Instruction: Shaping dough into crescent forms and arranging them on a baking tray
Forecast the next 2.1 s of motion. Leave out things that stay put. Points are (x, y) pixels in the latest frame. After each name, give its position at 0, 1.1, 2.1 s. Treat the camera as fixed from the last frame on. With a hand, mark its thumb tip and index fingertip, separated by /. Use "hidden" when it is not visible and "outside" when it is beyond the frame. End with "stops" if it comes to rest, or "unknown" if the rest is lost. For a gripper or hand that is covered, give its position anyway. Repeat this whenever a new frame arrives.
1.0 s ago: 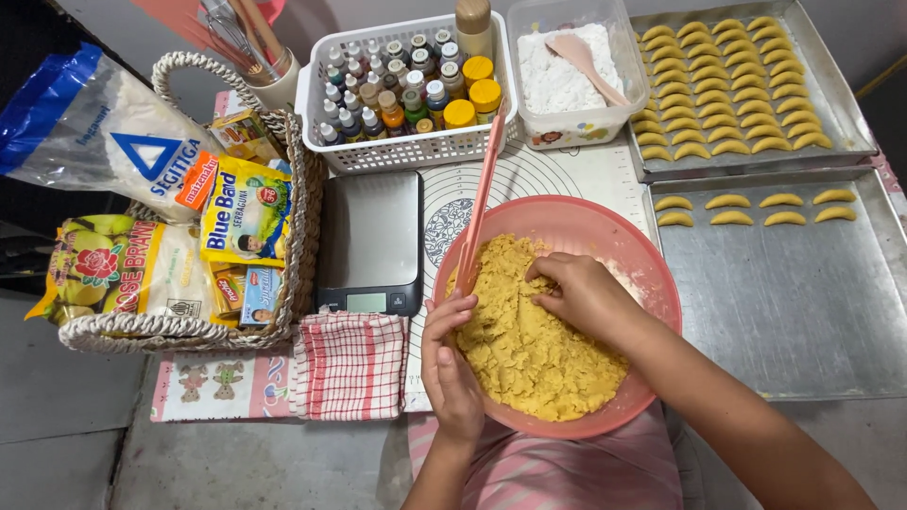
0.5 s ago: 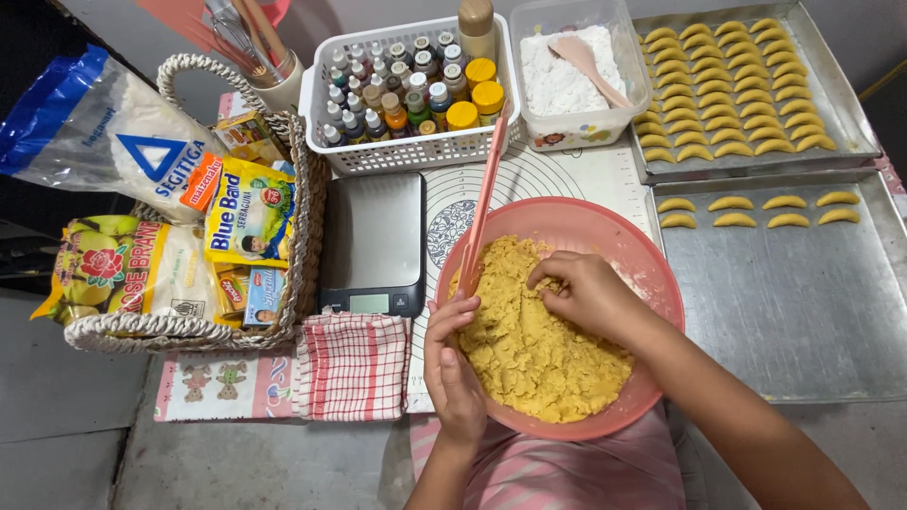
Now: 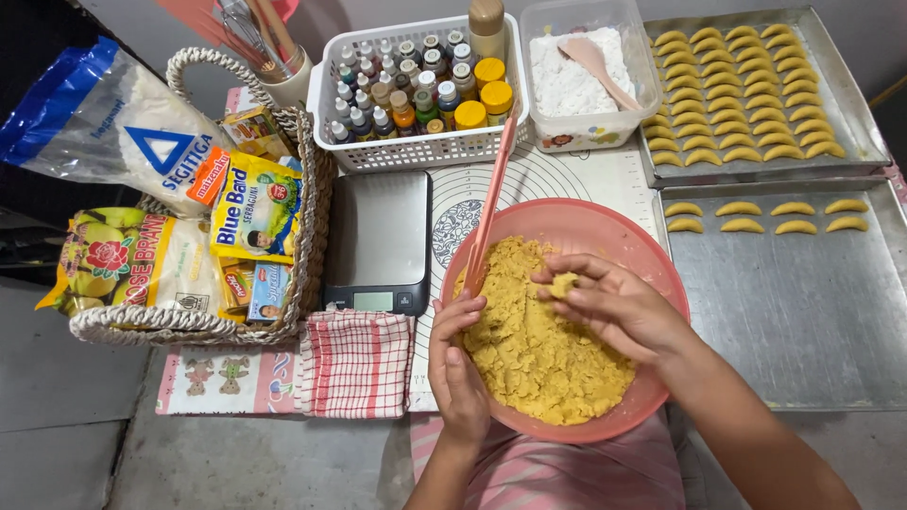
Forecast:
small piece of yellow dough: (563, 285) (587, 330) (571, 359)
right hand: (570, 298)/(551, 269) (587, 330)/(570, 317) (563, 367)/(551, 349)

